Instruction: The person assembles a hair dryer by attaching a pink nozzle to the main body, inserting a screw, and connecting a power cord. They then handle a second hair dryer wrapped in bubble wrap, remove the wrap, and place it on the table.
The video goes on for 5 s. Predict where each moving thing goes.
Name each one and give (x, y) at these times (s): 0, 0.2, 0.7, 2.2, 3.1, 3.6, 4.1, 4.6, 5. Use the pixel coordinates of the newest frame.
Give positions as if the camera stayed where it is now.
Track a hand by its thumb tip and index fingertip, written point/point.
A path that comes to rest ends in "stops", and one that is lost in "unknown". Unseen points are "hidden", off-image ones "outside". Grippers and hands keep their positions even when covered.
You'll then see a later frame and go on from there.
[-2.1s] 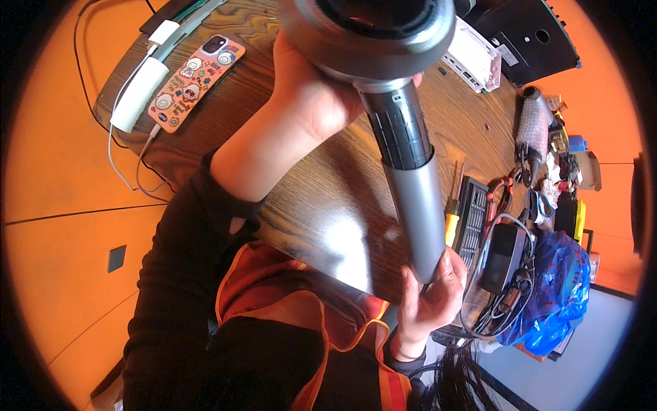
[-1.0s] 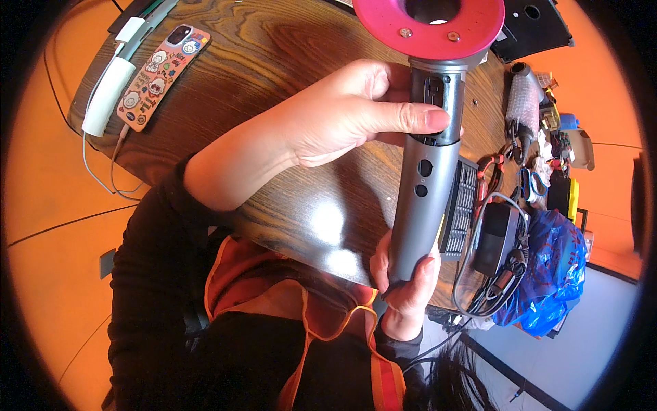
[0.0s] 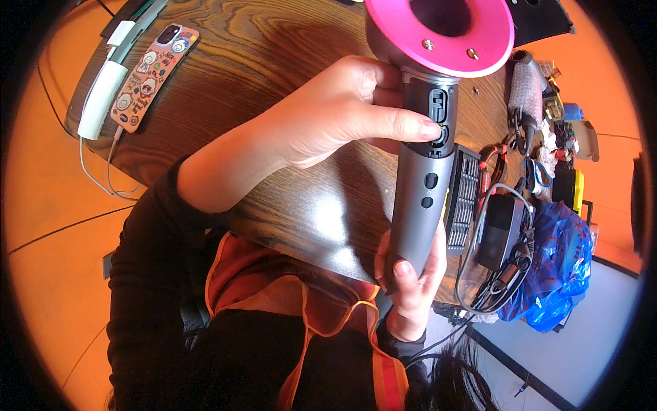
hair dryer with pink ring: (428, 139) (422, 138) (382, 113) (334, 85) (363, 105) (364, 115) stops
left hand: (430, 130)/(439, 103) (428, 129)/(435, 104) (394, 120)/(408, 93) (329, 65)/(348, 64) (347, 96)/(372, 93) (363, 111)/(376, 106) stops
right hand: (392, 265)/(417, 199) (386, 260)/(413, 196) (355, 254)/(399, 188) (407, 60)/(405, 48) (406, 100)/(407, 83) (394, 107)/(392, 86) (388, 111)/(391, 91) (385, 108)/(394, 87) (405, 95)/(399, 87)

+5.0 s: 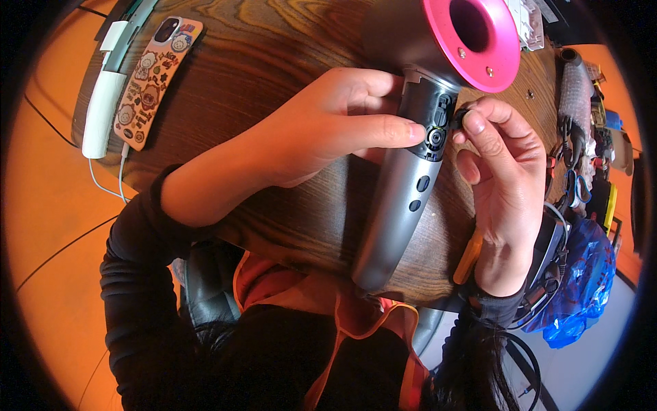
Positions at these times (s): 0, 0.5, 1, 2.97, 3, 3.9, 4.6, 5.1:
small black switch button: (461, 118) (453, 110) (450, 107) (445, 108) (446, 106) (478, 103) (468, 110) (453, 107)
left hand: (418, 134)/(433, 115) (431, 142)/(432, 126) (428, 135)/(434, 116) (423, 133)/(427, 120) (423, 132)/(427, 118) (422, 122)/(434, 112) (428, 133)/(436, 117) (429, 132)/(435, 112)
right hand: (472, 116)/(464, 102) (458, 114)/(470, 115) (445, 125)/(462, 97) (471, 145)/(445, 99) (470, 145)/(445, 98) (487, 115)/(469, 86) (482, 127)/(472, 96) (457, 131)/(463, 104)

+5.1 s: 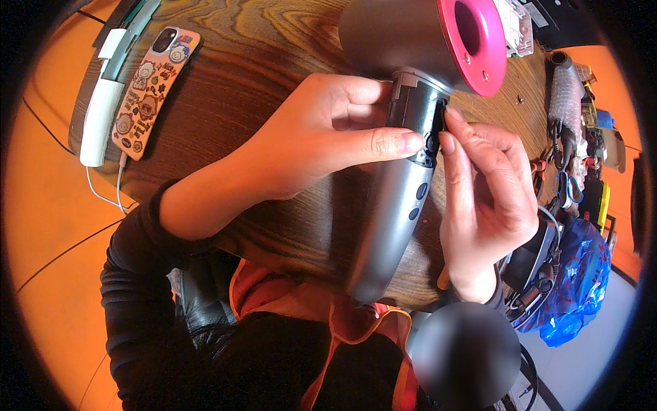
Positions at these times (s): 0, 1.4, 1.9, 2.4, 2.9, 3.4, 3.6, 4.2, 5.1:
hair dryer with pink ring: (413, 142) (406, 114) (398, 60) (379, 74) (396, 93) (435, 167) (441, 176) (405, 158) (454, 158)
left hand: (418, 142)/(425, 121) (395, 101)/(416, 94) (401, 86)/(413, 44) (414, 139)/(392, 74) (407, 176)/(414, 70) (418, 245)/(426, 174) (423, 257)/(414, 228) (424, 220)/(410, 211) (416, 259)/(418, 195)
right hand: (446, 140)/(451, 114) (461, 156)/(483, 99) (356, 239)/(356, 202) (329, 250)/(351, 192) (383, 265)/(392, 155) (473, 127)/(439, 110) (484, 122)/(447, 99) (418, 137)/(387, 107) (513, 126)/(459, 93)

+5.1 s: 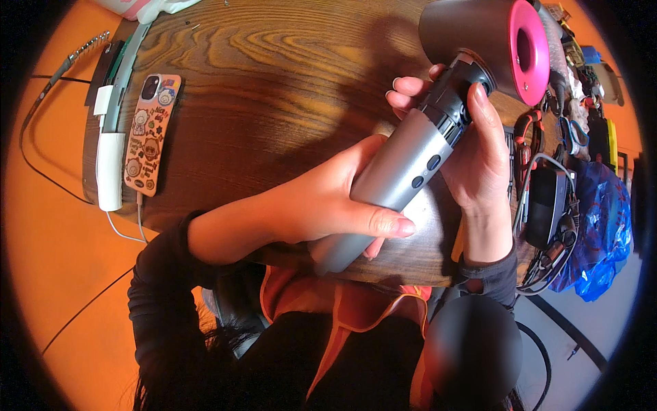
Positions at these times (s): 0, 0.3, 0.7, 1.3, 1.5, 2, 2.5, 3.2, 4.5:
hair dryer with pink ring: (431, 128) (446, 131) (459, 126) (409, 104) (386, 102) (347, 120) (343, 109) (340, 106) (332, 103)
grey hair dryer with silver ring: (542, 24) (542, 24) (542, 24) (542, 24) (542, 24) (542, 24) (548, 29) hidden (604, 105)
bubble wrap sleeve: (555, 46) (555, 46) (555, 46) (555, 46) (555, 46) (555, 46) (545, 40) (615, 125) (591, 165)
left hand: (413, 234)/(410, 173) (410, 247)/(413, 184) (405, 244)/(410, 194) (370, 185)/(391, 172) (359, 166)/(380, 138) (353, 131)/(366, 121) (350, 113)/(362, 110) (345, 107)/(358, 109) (341, 108)/(344, 87)
right hand: (481, 82)/(422, 65) (512, 91)/(441, 59) (538, 90)/(463, 48) (429, 90)/(399, 73) (390, 101)/(367, 77) (545, 34)/(554, 36) (536, 53)/(559, 59) (623, 182)/(602, 118) (574, 184)/(610, 206)

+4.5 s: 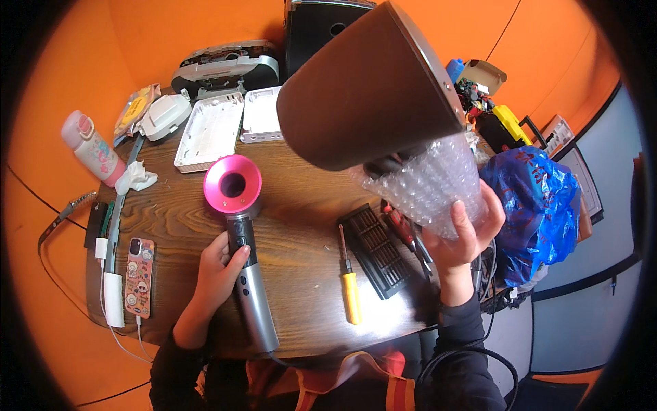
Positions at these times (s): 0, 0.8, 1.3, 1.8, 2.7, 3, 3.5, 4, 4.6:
hair dryer with pink ring: (242, 247) (231, 269) stops
grey hair dryer with silver ring: (395, 139) (337, 175) (308, 307) (345, 336) (277, 297) (262, 241) (314, 158) (363, 138) (491, 113)
bubble wrap sleeve: (426, 185) (390, 199) (348, 263) (422, 207) (454, 247) (445, 260) (428, 268) (423, 293) (401, 338)
left hand: (247, 249)/(247, 235) (286, 263)/(196, 158) (308, 278)/(292, 260) (351, 371)/outside (261, 308)/(145, 219) (250, 257)/(140, 182) (364, 254)/(311, 161) (424, 253)/(350, 152) (395, 239)/(418, 151)
right hand: (428, 208)/(453, 198) (402, 225)/(401, 229) (368, 267)/(404, 227) (430, 200)/(419, 183) (465, 241)/(453, 213) (427, 254)/(442, 221) (406, 259)/(433, 222) (392, 295)/(416, 244) (450, 330)/(402, 251)

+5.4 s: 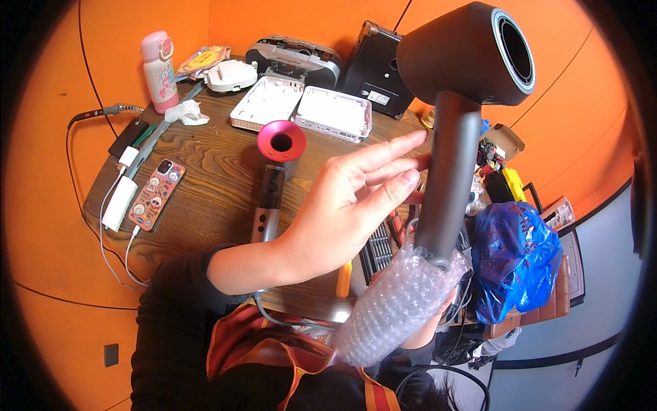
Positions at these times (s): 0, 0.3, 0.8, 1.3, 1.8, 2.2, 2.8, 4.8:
grey hair dryer with silver ring: (459, 113) (446, 115) (434, 122) (375, 126) (335, 135) (357, 150) (387, 146) (398, 160)
bubble wrap sleeve: (400, 303) (404, 308) (416, 308) (384, 250) (371, 271) (353, 298) (363, 288) (396, 208)
left hand: (411, 178)/(420, 135) (407, 179)/(415, 140) (391, 172)/(390, 151) (402, 176)/(392, 162) (354, 197)/(373, 154) (351, 217)/(401, 179) (370, 221)/(381, 182) unknown
right hand: (450, 292)/(398, 239) (453, 287)/(406, 242) (455, 283)/(413, 240) (366, 260)/(394, 221) (348, 285)/(385, 234) (350, 304)/(363, 246) (360, 282)/(376, 239) (545, 304)/(533, 284)

